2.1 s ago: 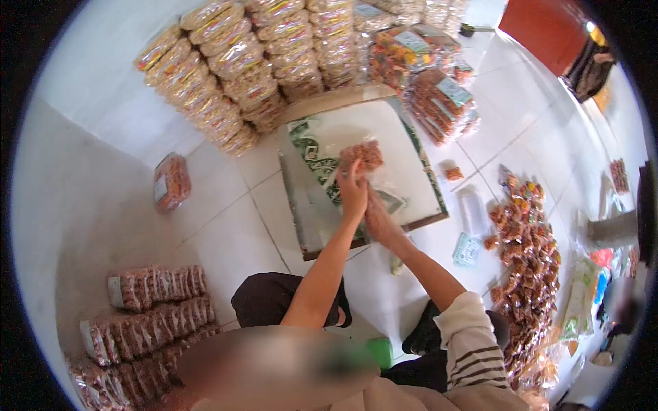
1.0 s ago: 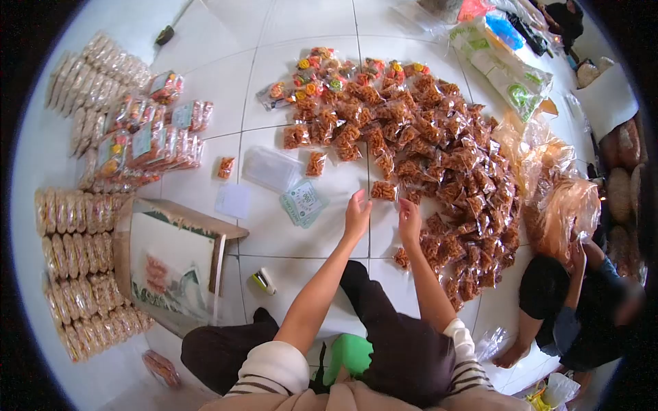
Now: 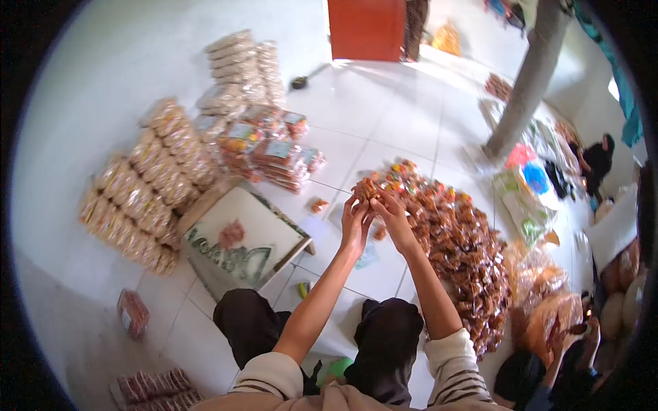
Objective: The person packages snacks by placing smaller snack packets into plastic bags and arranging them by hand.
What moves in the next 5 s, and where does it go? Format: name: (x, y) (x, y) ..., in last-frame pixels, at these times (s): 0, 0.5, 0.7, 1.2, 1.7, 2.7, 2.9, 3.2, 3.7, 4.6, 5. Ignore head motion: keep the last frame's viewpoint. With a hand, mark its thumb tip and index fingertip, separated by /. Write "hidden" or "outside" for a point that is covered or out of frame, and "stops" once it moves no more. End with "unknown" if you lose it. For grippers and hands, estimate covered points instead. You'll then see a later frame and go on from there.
clear plastic bag with snack packets: (233, 237) (233, 237) (233, 237) (233, 237) (235, 242) (243, 242) (247, 240) (249, 238) (251, 236) (258, 230) (256, 227)
small brown snack packet: (367, 191) (277, 238) (298, 276) (275, 306) (265, 295) (240, 257) (233, 254) (230, 247) hidden hidden hidden
left hand: (365, 201)/(359, 194) (263, 256)/(242, 242) (275, 289)/(250, 267) (258, 295)/(255, 280) (255, 283)/(254, 272) (212, 253)/(212, 249) (214, 241)/(217, 238) (222, 240)/(220, 241) (229, 241)/(219, 239) (226, 230)/(226, 227) (231, 233)/(227, 230)
right hand: (376, 200)/(377, 188) (277, 243)/(280, 237) (295, 277)/(299, 272) (276, 311)/(283, 303) (264, 303)/(267, 291) (245, 265)/(245, 255) (237, 260)/(237, 252) (229, 249)/(227, 243) (230, 247)/(230, 240) (241, 236)/(243, 232) (235, 235)/(236, 232)

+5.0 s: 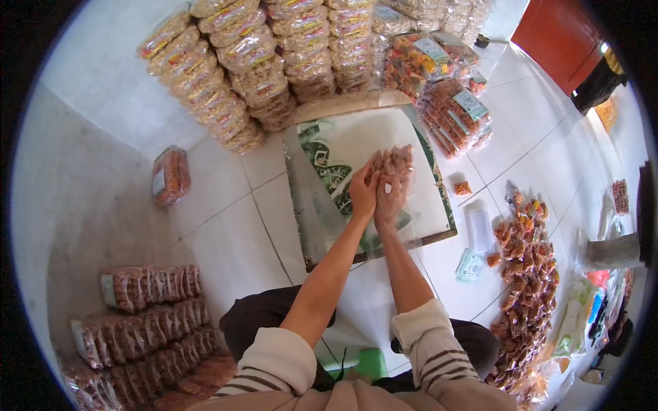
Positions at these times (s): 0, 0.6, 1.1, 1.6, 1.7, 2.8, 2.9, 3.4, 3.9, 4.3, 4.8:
clear plastic bag with snack packets: (395, 170) (399, 178) (396, 176) (391, 175) (391, 175) (399, 181) (403, 182) (399, 182) (405, 178) (406, 183) (398, 180)
left hand: (378, 171)/(371, 162) (376, 178)/(371, 170) (377, 189)/(371, 176) (380, 188)/(367, 170) (379, 186)/(365, 168) (413, 159)/(407, 147) (414, 157)/(408, 144) (403, 154)/(405, 151) (412, 163)/(416, 148) (409, 162)/(413, 147) (387, 184)/(372, 170)
right hand: (384, 179)/(388, 175) (384, 196)/(389, 182) (384, 189)/(389, 178) (384, 199)/(385, 187) (388, 203)/(393, 189) (410, 184)/(416, 174) (412, 187)/(416, 179) (401, 196)/(406, 192) (407, 194)/(414, 189) (405, 192)/(412, 184) (388, 196)/(390, 184)

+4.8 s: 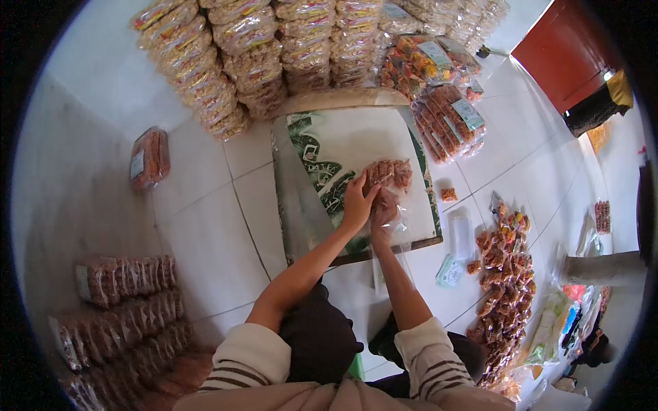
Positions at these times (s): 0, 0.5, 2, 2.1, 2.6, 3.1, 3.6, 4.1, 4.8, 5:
bunch of small brown snack packets: hidden hidden hidden hidden (474, 336) (495, 324) (525, 330) (494, 293) (441, 249) (441, 258)
left hand: (379, 187)/(363, 170) (367, 190)/(367, 172) (508, 323)/(509, 317) (495, 327)/(495, 322) (488, 316)/(496, 304) (498, 316)/(498, 308) (544, 313)/(530, 321) (488, 318)/(499, 267) (435, 274)/(444, 230) (447, 249)/(442, 226)
right hand: (378, 199)/(381, 186) (375, 197)/(380, 185) (508, 349)/(509, 343) (493, 351)/(494, 346) (474, 330)/(477, 339) (493, 327)/(492, 328) (538, 334)/(551, 329) (513, 301)/(511, 283) (443, 265)/(455, 239) (444, 251)/(464, 249)

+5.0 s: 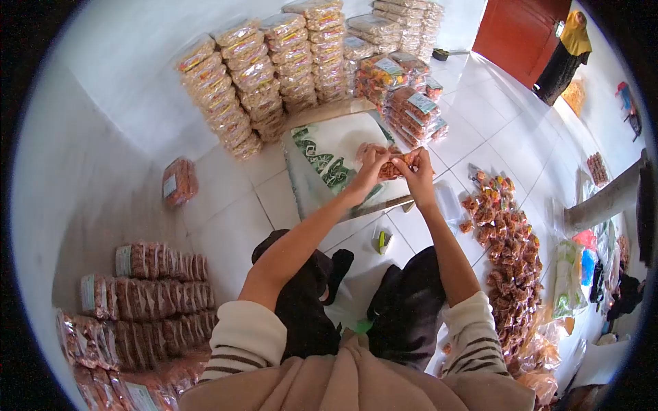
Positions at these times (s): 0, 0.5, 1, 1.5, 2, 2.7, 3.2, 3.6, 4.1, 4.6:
clear plastic bag with snack packets: (368, 152) (368, 152) (368, 152) (368, 152) (373, 164) (374, 168) (375, 169) (374, 169) (370, 162) (370, 160)
bunch of small brown snack packets: (393, 166) (378, 181) (383, 236) (366, 246) (360, 242) (378, 204) (370, 177) (366, 168) stops
left hand: (390, 154)/(388, 149) (372, 167)/(367, 158) (340, 232)/(355, 206) (346, 224)/(357, 208) (359, 220)/(366, 210) (360, 206)/(359, 190) (361, 170)/(356, 162) (365, 173)/(356, 163) (363, 171)/(357, 160) (366, 173)/(368, 163)
right hand: (393, 161)/(407, 159) (369, 187)/(377, 168) (384, 236)/(394, 236) (366, 246)/(376, 244) (362, 244)/(372, 239) (375, 206)/(388, 197) (369, 181)/(376, 175) (373, 176)/(369, 169) (363, 180)/(368, 164) (370, 212)/(370, 197)

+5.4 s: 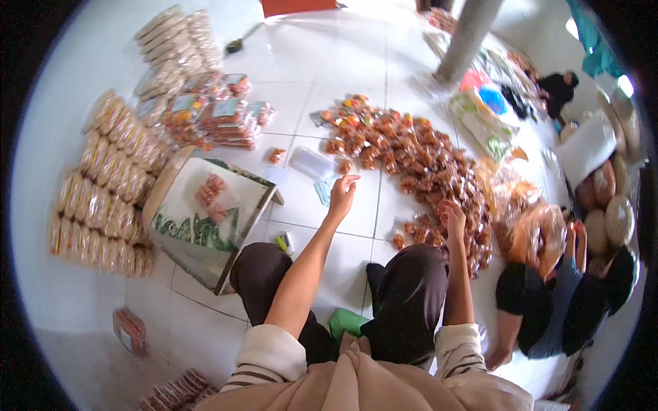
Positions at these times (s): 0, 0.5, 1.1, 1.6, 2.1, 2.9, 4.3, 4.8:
bunch of small brown snack packets: hidden (421, 231) (419, 196) (359, 158) (256, 179) (237, 190) (238, 213) (233, 198)
small brown snack packet: hidden (406, 229) (391, 216) stops
left hand: (354, 182)/(357, 177) (405, 228)/(401, 217) (398, 186)/(397, 186) (334, 139)/(334, 130) (218, 201)/(210, 167) (222, 215)/(205, 199) (212, 212)/(204, 201) (227, 197)/(224, 185)
right hand: (446, 204)/(442, 200) (415, 237)/(426, 225) (419, 197)/(417, 194) (363, 153)/(362, 146) (250, 180)/(254, 167) (240, 202)/(246, 179) (240, 221)/(242, 203) (231, 204)/(232, 191)

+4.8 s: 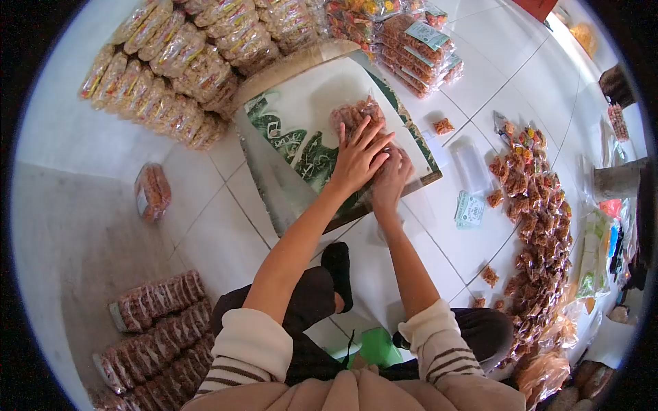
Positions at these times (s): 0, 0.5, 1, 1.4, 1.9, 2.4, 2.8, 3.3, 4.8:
small brown snack packet: (490, 275) (490, 275) (490, 275) (490, 275) (489, 272) (557, 242) (508, 221) (427, 256) (389, 185)
left hand: (387, 154)/(394, 136) (384, 160)/(394, 145) (448, 180)/(458, 162) (520, 267)/(524, 258) (494, 270)/(490, 257) (562, 255)/(560, 242) (491, 221)/(487, 202) (403, 259)/(399, 220) (379, 210)/(383, 191)
right hand: (383, 162)/(394, 147) (387, 169)/(392, 149) (470, 257)/(465, 249) (518, 301)/(520, 294) (498, 277)/(501, 276) (564, 258)/(566, 247) (512, 237)/(517, 226) (436, 253)/(433, 249) (388, 193)/(396, 178)

